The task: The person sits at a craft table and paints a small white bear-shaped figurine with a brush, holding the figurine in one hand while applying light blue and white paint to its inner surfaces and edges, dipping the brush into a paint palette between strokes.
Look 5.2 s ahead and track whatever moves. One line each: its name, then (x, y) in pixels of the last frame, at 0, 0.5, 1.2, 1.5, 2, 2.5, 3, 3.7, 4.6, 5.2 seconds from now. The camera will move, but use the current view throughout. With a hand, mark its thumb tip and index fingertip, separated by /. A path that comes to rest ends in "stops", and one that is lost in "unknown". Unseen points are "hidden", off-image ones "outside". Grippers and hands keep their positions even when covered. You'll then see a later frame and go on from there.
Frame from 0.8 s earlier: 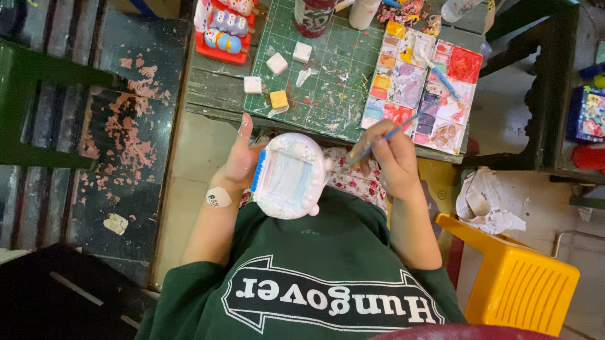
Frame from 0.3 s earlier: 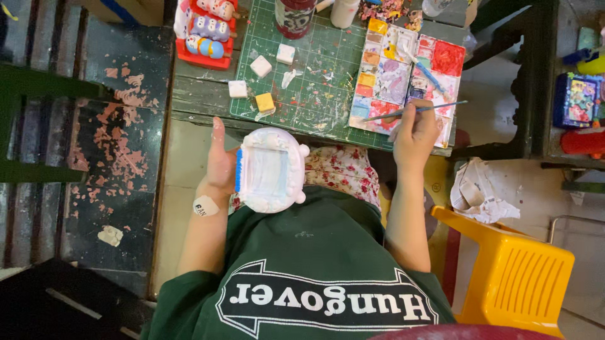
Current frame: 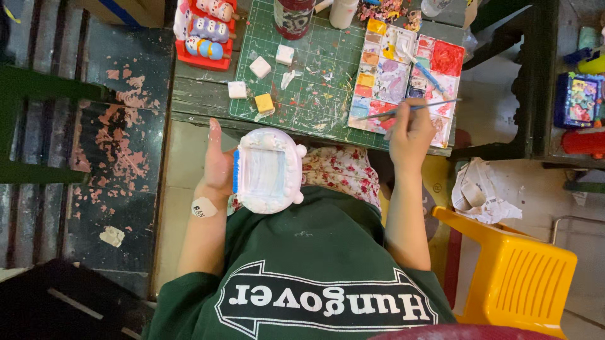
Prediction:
white bear-shaped figurine: (268, 171) (276, 172) (283, 176) (283, 176) (283, 176) (285, 177) (285, 177) (283, 177) (281, 185) (284, 185)
thin blue paintbrush: (409, 110) (424, 118) (361, 131) (375, 118) (351, 146) (368, 124) (390, 117) (405, 119) (365, 116) (364, 113)
left hand: (210, 122)/(272, 135) (225, 119)/(280, 135) (237, 116)/(293, 140) (238, 117)/(293, 141) (238, 117)/(293, 141) (242, 117)/(294, 142) (245, 118)/(294, 144) (244, 115)/(290, 145) (256, 112)/(303, 146) (259, 111)/(307, 147)
right hand: (404, 104)/(402, 107) (427, 111)/(418, 115) (365, 125)/(359, 128) (371, 118)/(363, 121) (357, 137)/(351, 141) (376, 117)/(369, 123) (385, 119)/(378, 124) (394, 123)/(386, 127) (368, 105)/(361, 114) (372, 105)/(365, 111)

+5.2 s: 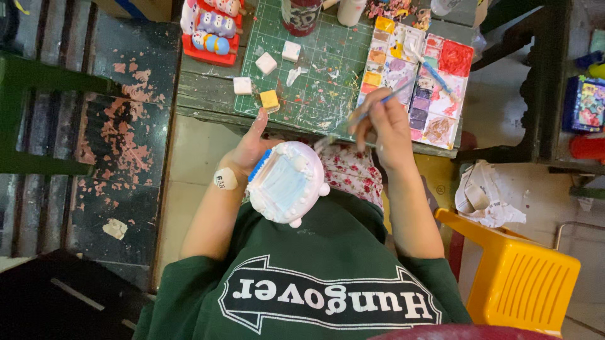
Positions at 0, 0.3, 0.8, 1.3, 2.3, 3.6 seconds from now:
white bear-shaped figurine: (286, 182) (286, 181) (291, 173) (272, 167) (274, 143) (284, 160)
thin blue paintbrush: (369, 112) (370, 121) (404, 130) (468, 118) (425, 126) (411, 105)
left hand: (263, 107)/(310, 145) (259, 106)/(306, 143) (258, 102)/(310, 126) (230, 105)/(287, 129) (186, 135)/(264, 124) (199, 136)/(276, 131)
right hand: (377, 104)/(370, 111) (376, 113)/(368, 121) (408, 126)/(399, 129) (459, 111)/(458, 112) (420, 118)/(420, 121) (399, 102)/(395, 107)

